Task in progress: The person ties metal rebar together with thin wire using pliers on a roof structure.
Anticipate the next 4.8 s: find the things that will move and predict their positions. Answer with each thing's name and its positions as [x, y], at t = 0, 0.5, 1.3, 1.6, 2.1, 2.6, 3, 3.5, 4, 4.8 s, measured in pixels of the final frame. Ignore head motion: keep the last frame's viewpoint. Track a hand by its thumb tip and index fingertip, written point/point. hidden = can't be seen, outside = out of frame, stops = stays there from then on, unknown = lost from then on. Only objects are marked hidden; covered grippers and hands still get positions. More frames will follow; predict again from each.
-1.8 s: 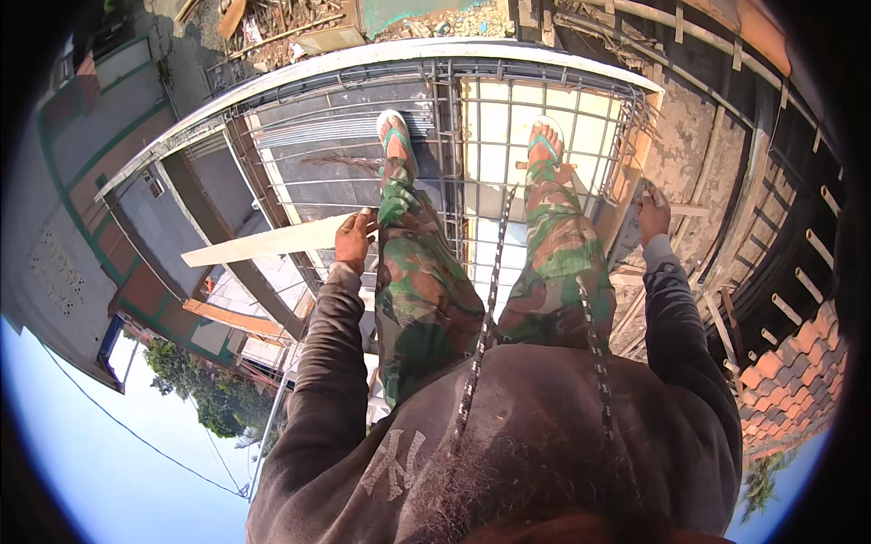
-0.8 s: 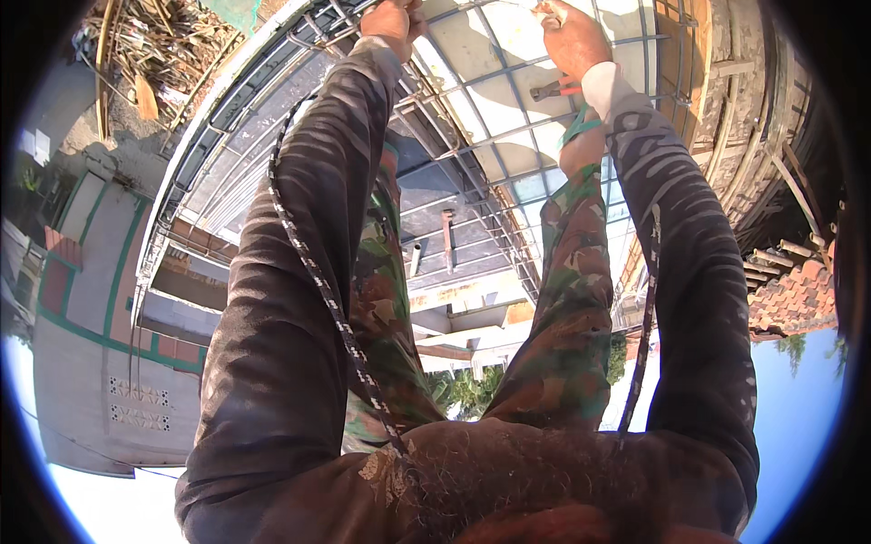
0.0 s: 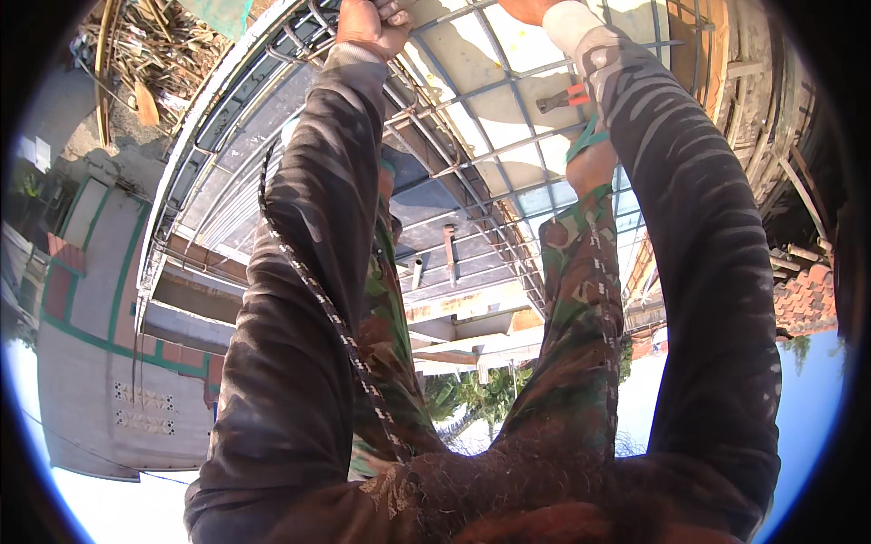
orange-handled pliers: [570, 97] [570, 97] [570, 97] [570, 97] [570, 97] [570, 97] [570, 97] [570, 97] [570, 97] [590, 85]
left hand: outside outside [430, 54]/[403, 56] [424, 53]/[399, 54] [426, 49]/[402, 49] [429, 74]/[409, 64] [433, 59]/[427, 56] [426, 61]/[425, 64] [414, 56]/[411, 57] [416, 64]/[415, 51]
right hand: outside [462, 6]/outside [451, 9]/outside [436, 13]/outside [437, 9]/outside [433, 4]/outside [414, 7]/[406, 2] [434, 57]/[431, 47] [425, 85]/[424, 58] [545, 97]/[541, 79]

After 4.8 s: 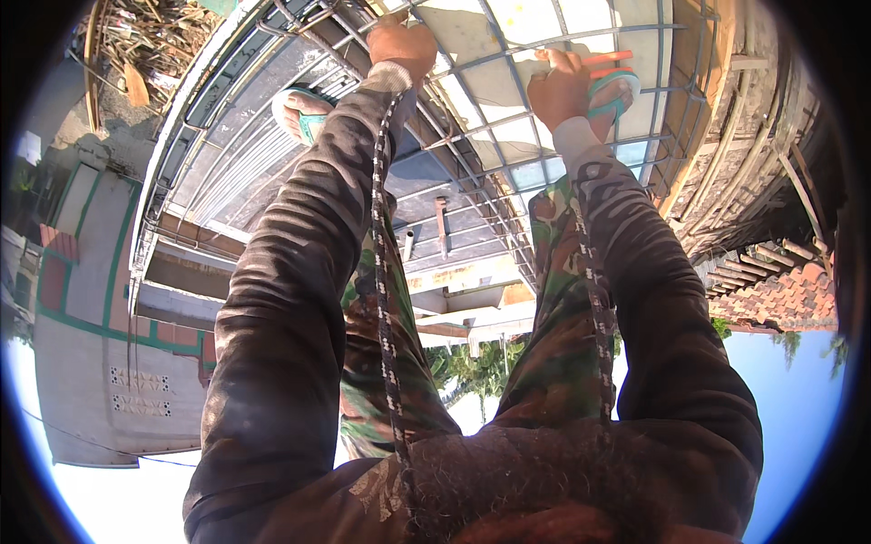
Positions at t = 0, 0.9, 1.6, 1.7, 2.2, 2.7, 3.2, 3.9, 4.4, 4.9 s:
orange-handled pliers: [589, 63] [488, 51] [481, 24] [481, 24] [474, 35] [460, 41] [459, 39] [468, 38] [483, 71] [427, 38]
thin dark tie wire: hidden [417, 53] [422, 34] [423, 34] [420, 36] [422, 38] [430, 38] [432, 35] hidden hidden
left hand: [409, 36]/[409, 23] [417, 66]/[415, 77] [429, 64]/[430, 79] [429, 64]/[429, 79] [433, 65]/[429, 77] [438, 65]/[434, 76] [448, 65]/[444, 77] [454, 66]/[441, 65] [444, 75]/[459, 73] [407, 55]/[417, 70]
right hand: [542, 72]/[539, 54] [512, 88]/[512, 79] [526, 71]/[525, 68] [526, 73]/[525, 69] [512, 80]/[502, 58] [477, 86]/[474, 31] [490, 77]/[466, 23] [493, 79]/[476, 40] [529, 122]/[507, 89] [459, 54]/[469, 56]

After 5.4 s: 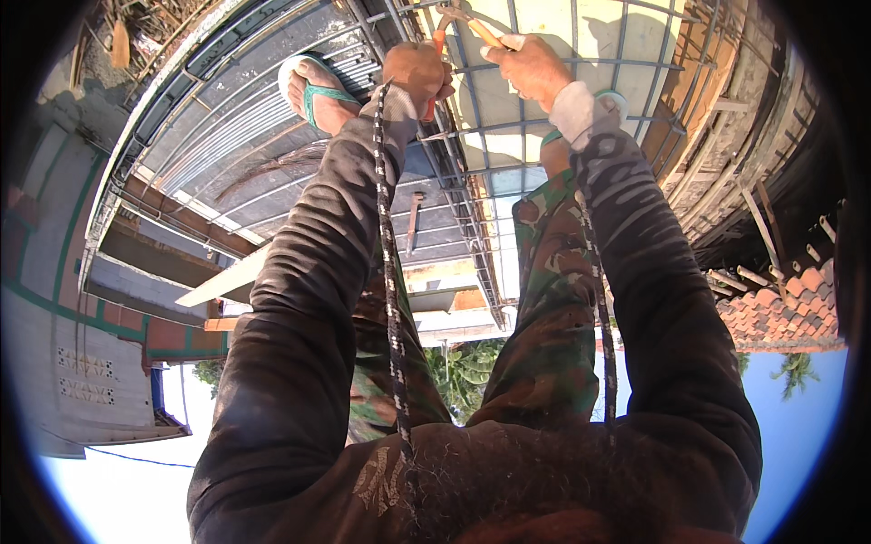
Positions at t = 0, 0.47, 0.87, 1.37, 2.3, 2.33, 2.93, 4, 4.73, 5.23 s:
orange-handled pliers: [460, 33] [459, 42] [461, 50] [470, 47] [474, 52] [474, 52] [482, 59] [497, 59] [497, 62] [493, 31]
left hand: [435, 41]/[442, 56] [439, 39]/[443, 50] [444, 37]/[446, 49] [455, 49]/[460, 56] [448, 26]/[456, 19] [449, 25]/[457, 19] [462, 17]/[473, 22] [500, 50]/[492, 52] [495, 22]/[497, 36] [359, 64]/[329, 48]
right hand: [486, 52]/[490, 55] [469, 62]/[476, 64] [467, 68]/[474, 67] [468, 92]/[499, 43] [472, 107]/[486, 80] [471, 107]/[486, 81] [483, 94]/[493, 84] [498, 92]/[522, 58] [483, 77]/[487, 92] [513, 71]/[529, 39]

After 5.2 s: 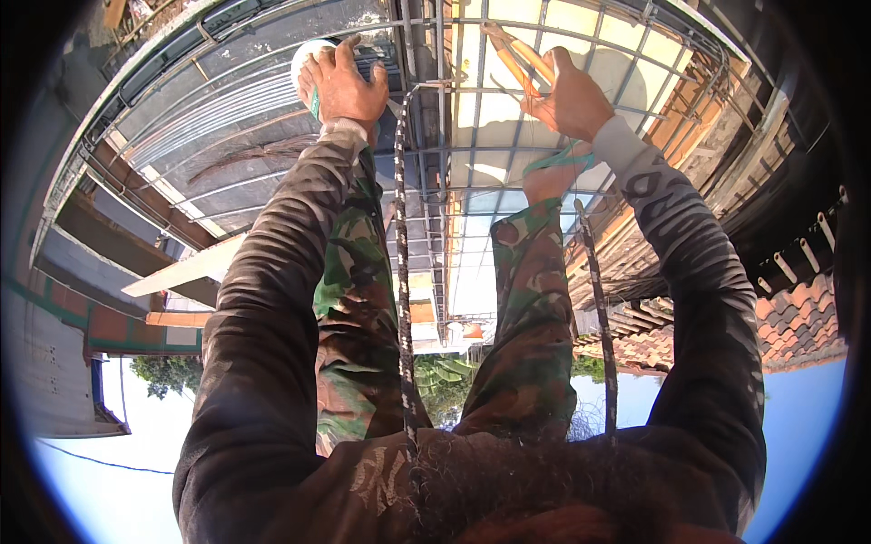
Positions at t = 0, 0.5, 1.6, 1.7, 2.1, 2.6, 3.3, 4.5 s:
orange-handled pliers: [517, 60] [516, 57] [519, 45] [538, 50] [530, 60] [513, 67] [516, 58] [517, 172]
thin dark tie wire: hidden hidden hidden hidden [465, 201] [500, 203] [461, 193] [484, 160]
left hand: [378, 63]/[352, 40] [428, 76]/[394, 19] [369, 43]/[359, 54] [384, 39]/[370, 46] [465, 216]/[473, 196] [501, 202]/[500, 205] [483, 179]/[479, 185] [501, 164]/[484, 134]
right hand: [529, 101]/[547, 74] [538, 90]/[553, 81] [550, 73]/[564, 62] [573, 71]/[584, 65] [556, 91]/[565, 89] [507, 101]/[511, 110] [526, 94]/[551, 84] [507, 199]/[496, 212]

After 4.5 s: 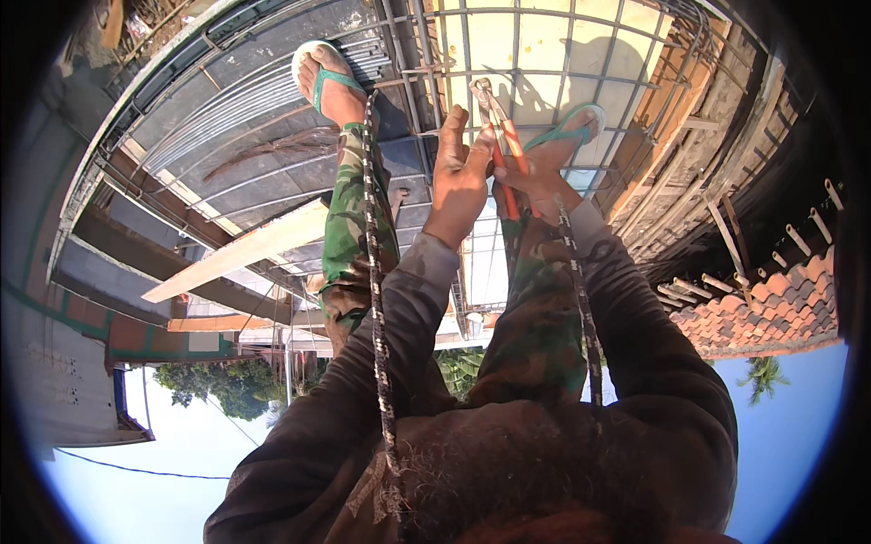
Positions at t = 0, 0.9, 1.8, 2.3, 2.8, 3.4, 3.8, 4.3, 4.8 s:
orange-handled pliers: [502, 140] [535, 161] [505, 52] stops
thin dark tie wire: [471, 132] [474, 138] [568, 218] hidden hidden hidden hidden outside outside
left hand: [486, 133]/[470, 109] [483, 146]/[495, 166] [600, 244]/[586, 184] [709, 443]/[704, 435] [710, 539]/[724, 521] outside unknown
right hand: [498, 168]/[491, 183] [538, 187]/[511, 179] [572, 230]/[570, 187] [654, 416]/[667, 392] [685, 485]/[711, 484] [663, 537]/outside outside outside outside

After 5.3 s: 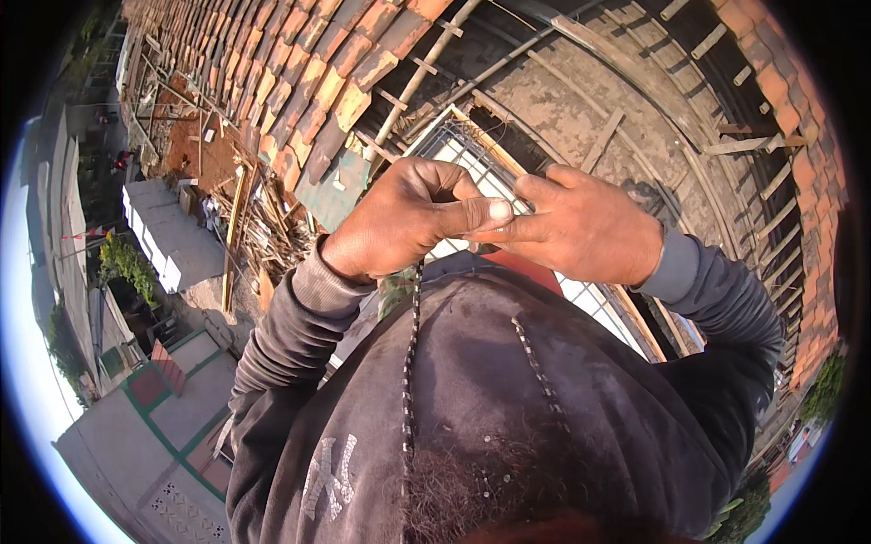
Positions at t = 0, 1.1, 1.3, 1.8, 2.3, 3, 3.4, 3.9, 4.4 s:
thin dark tie wire: [442, 248] [359, 298] [333, 318] [341, 322] [322, 290] [293, 238] [272, 256] [289, 248] [288, 275]
left hand: [499, 216]/[495, 222] [378, 254]/[391, 261] [338, 282]/[353, 276] [341, 282]/[357, 292] [304, 273]/[317, 286] [264, 249]/[319, 244] [271, 267]/[310, 257] [284, 262]/[282, 238] [283, 293]/[293, 265]
right hand: [525, 250]/[499, 234] [437, 279]/[383, 274] [427, 294]/[384, 283] [409, 303]/[377, 296] [536, 246]/[545, 259] [365, 256]/[352, 206] [274, 274]/[271, 257] [294, 243]/[294, 239] [293, 286]/[298, 284]

